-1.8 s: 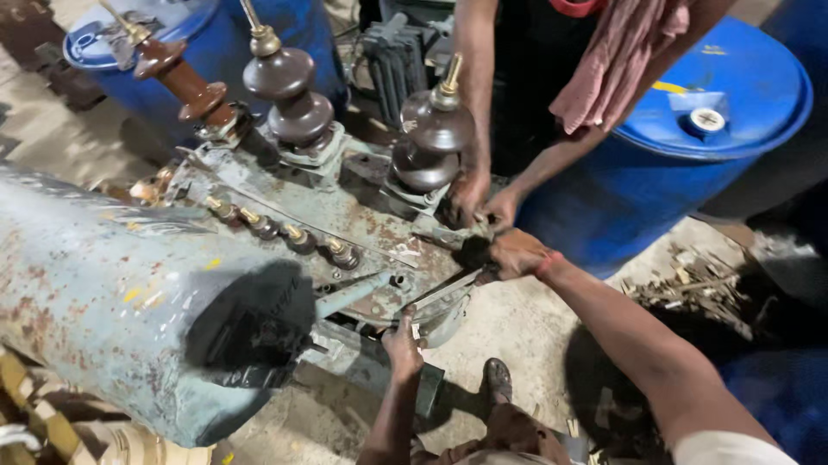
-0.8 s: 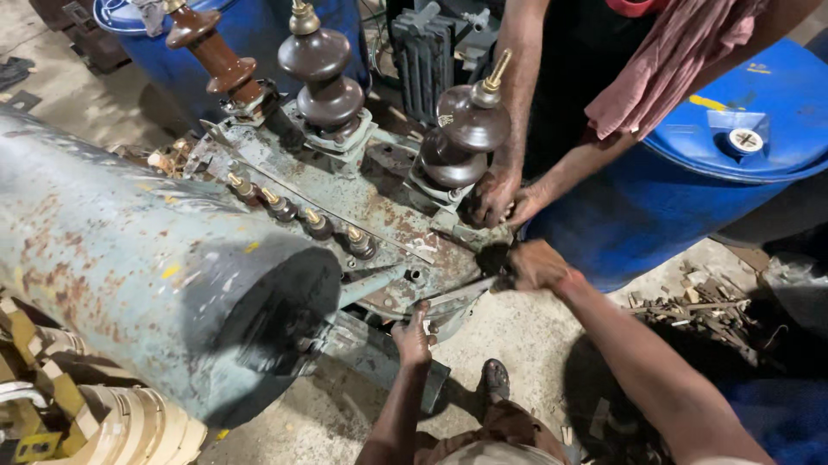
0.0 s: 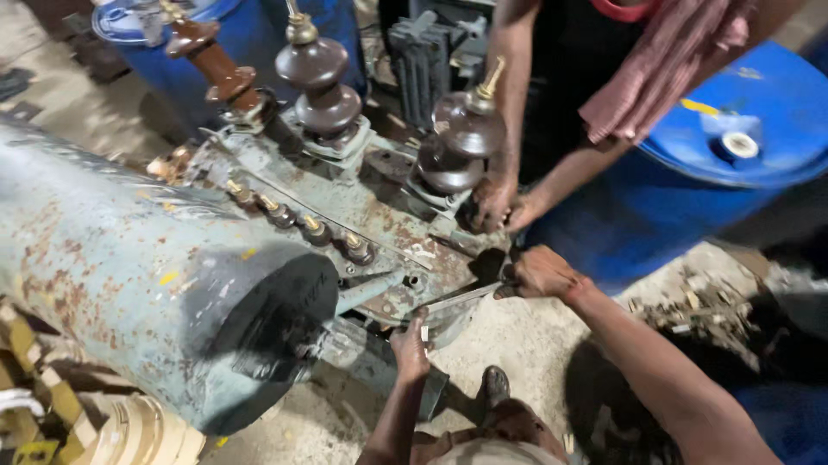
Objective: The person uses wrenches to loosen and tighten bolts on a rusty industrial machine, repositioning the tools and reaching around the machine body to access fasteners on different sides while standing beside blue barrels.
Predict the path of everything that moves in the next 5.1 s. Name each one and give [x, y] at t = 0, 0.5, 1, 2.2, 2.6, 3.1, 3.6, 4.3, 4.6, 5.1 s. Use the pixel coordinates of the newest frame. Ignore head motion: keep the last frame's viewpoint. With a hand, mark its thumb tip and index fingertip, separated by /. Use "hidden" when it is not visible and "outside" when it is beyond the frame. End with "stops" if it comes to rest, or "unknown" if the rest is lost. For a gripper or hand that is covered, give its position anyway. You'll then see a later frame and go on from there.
long double-ended ring spanner: [492, 288] [476, 296] [474, 370] [506, 365] [519, 267] [498, 252] [516, 282] [484, 254] [483, 339] [505, 307]
small open-ended wrench: [424, 333] [414, 328] hidden [466, 343] [461, 329] [456, 322] stops
left hand: [422, 310]/[420, 313] [414, 305]/[422, 302] [427, 298]/[436, 304] [465, 324]/[474, 325] [460, 321]/[459, 312] [452, 304]/[452, 303] [448, 307]/[449, 305] [446, 301]/[447, 301] [445, 302]/[447, 297] [450, 301]/[451, 304]
right hand: [501, 295]/[517, 284] [500, 312]/[515, 299] [478, 399]/[502, 399] [495, 323]/[494, 329] [495, 300]/[497, 288] [475, 285]/[473, 274] [470, 299]/[495, 297] [464, 281]/[485, 273] [472, 322]/[477, 326] [474, 309]/[474, 306]

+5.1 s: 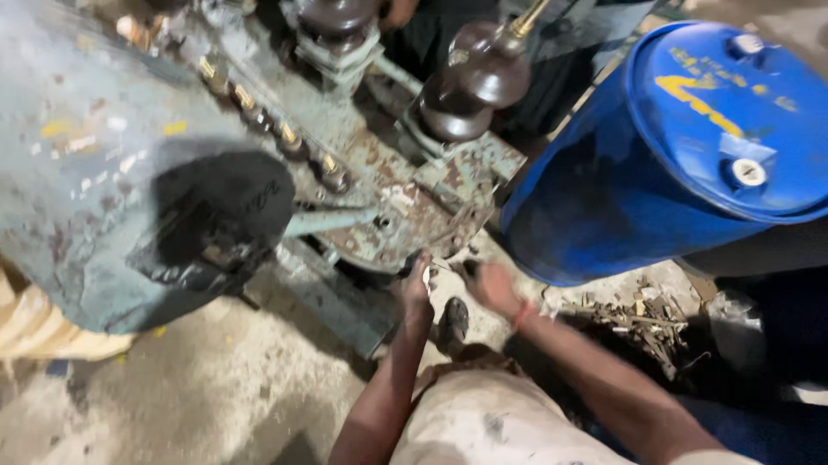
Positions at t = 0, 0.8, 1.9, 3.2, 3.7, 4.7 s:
long double-ended ring spanner: [476, 276] [468, 288] [451, 311] [450, 305] [490, 262] [492, 250]
right hand: [446, 270]/[447, 268] [455, 279]/[459, 277] [452, 282]/[456, 290] [447, 291]/[451, 302] [444, 264]/[444, 260] [454, 257]/[464, 251]

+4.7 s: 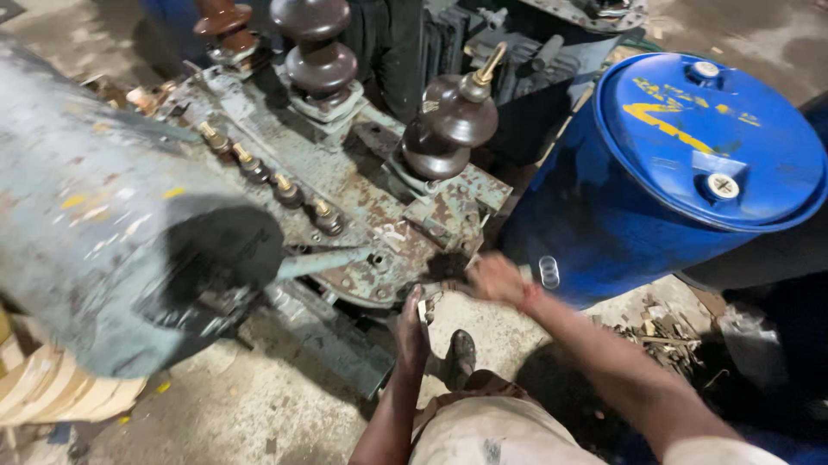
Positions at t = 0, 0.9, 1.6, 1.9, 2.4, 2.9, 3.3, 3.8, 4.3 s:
long double-ended ring spanner: [488, 279] [486, 278] [460, 331] [480, 278] [473, 323] [461, 332] [461, 254] [482, 269] [471, 258]
left hand: [418, 298]/[420, 289] [420, 285]/[417, 288] [415, 294]/[418, 297] [418, 300]/[417, 293] [414, 297]/[419, 295] [411, 293]/[418, 294] [416, 288]/[412, 292] [416, 298]/[420, 297] [407, 282]/[400, 294]
right hand: [450, 289]/[461, 282] [448, 292]/[457, 281] [447, 315]/[445, 315] [458, 288]/[476, 282] [454, 319]/[463, 326] [460, 322]/[468, 327] [451, 262]/[460, 248] [467, 283]/[479, 273] [488, 260]/[501, 244]

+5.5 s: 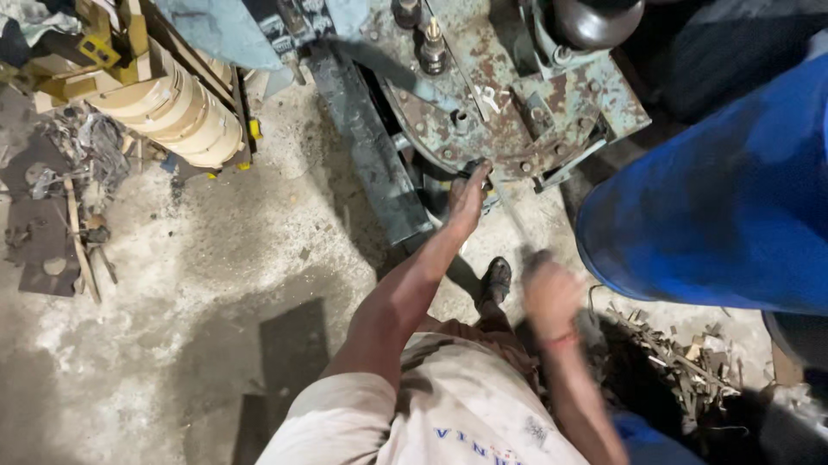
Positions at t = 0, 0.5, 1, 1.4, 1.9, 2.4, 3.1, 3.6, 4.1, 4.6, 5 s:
long double-ended ring spanner: [520, 232] [566, 162] [557, 203] [571, 167] [555, 188] [558, 160] [513, 238] [544, 187] [534, 214] [514, 228] [596, 168]
small open-ended wrench: hidden hidden hidden hidden hidden hidden hidden hidden hidden [463, 236] [487, 230]
left hand: [486, 161]/[482, 188] [479, 164]/[483, 185] [496, 148]/[493, 170] [481, 165]/[482, 181] [482, 158]/[477, 170] [471, 173]/[469, 194] [474, 160]/[479, 169] [471, 177]/[469, 197] [472, 140]/[482, 145] [467, 227]/[470, 224] [491, 219]/[497, 216]
right hand: [541, 247]/[563, 252] [578, 175]/[602, 164] [566, 216]/[588, 220] [577, 184]/[610, 176] [560, 210]/[585, 212] [582, 177]/[588, 160] [526, 246]/[541, 255] [559, 198]/[593, 193] [527, 225]/[556, 237] [519, 223]/[512, 238] [567, 181]/[572, 176]

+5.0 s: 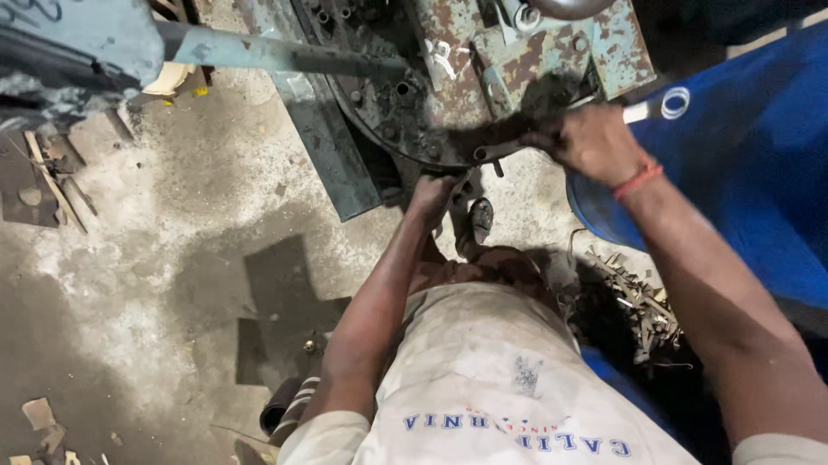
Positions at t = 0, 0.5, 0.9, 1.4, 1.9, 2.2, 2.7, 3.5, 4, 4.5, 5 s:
long double-ended ring spanner: [580, 128] [515, 194] [595, 105] [589, 106] [514, 197] [600, 140] [563, 175] [426, 233] [428, 233] [444, 181] [450, 158]
small open-ended wrench: [455, 189] [479, 171] [471, 168] [470, 166] [483, 181] [487, 167] [485, 163] [447, 221] [435, 183] [454, 138] [474, 94]
left hand: [460, 176]/[467, 172] [478, 160]/[487, 150] [481, 150]/[486, 152] [485, 144]/[486, 146] [484, 157]/[492, 154] [483, 166]/[490, 170] [488, 165]/[493, 163] [456, 195]/[462, 200] [464, 196]/[454, 192] [480, 118]/[466, 112] [488, 111]/[473, 107]
right hand: [544, 143]/[552, 134] [511, 184]/[509, 182] [549, 136]/[548, 126] [545, 125]/[575, 117] [520, 191]/[517, 192] [573, 147]/[574, 130] [544, 163]/[552, 179] [464, 223]/[474, 215] [479, 187]/[468, 188] [475, 125]/[467, 135] [473, 121]/[464, 129]

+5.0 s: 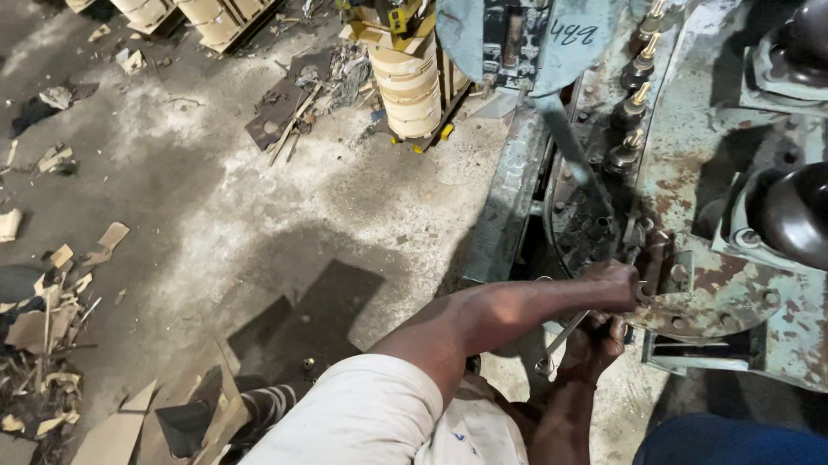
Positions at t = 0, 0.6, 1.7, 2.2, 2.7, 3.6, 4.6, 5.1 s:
long double-ended ring spanner: [578, 318] [582, 319] [577, 322] [578, 321] [576, 360] [757, 377] [768, 364] [745, 409]
small open-ended wrench: [638, 287] [633, 294] [613, 293] [616, 292] [604, 317] [604, 334] stops
left hand: [642, 308]/[628, 296] [638, 312]/[624, 296] [637, 313]/[620, 296] [637, 308]/[619, 294] [629, 340]/[605, 329] [616, 341]/[624, 340] [628, 344]/[636, 338] [633, 345]/[640, 339]
right hand: [622, 306]/[610, 305] [624, 314]/[614, 310] [628, 312]/[616, 303] [637, 310]/[626, 304] [603, 361]/[568, 355] [705, 355]/[721, 352] [719, 372]/[709, 346] [699, 379]/[714, 394]

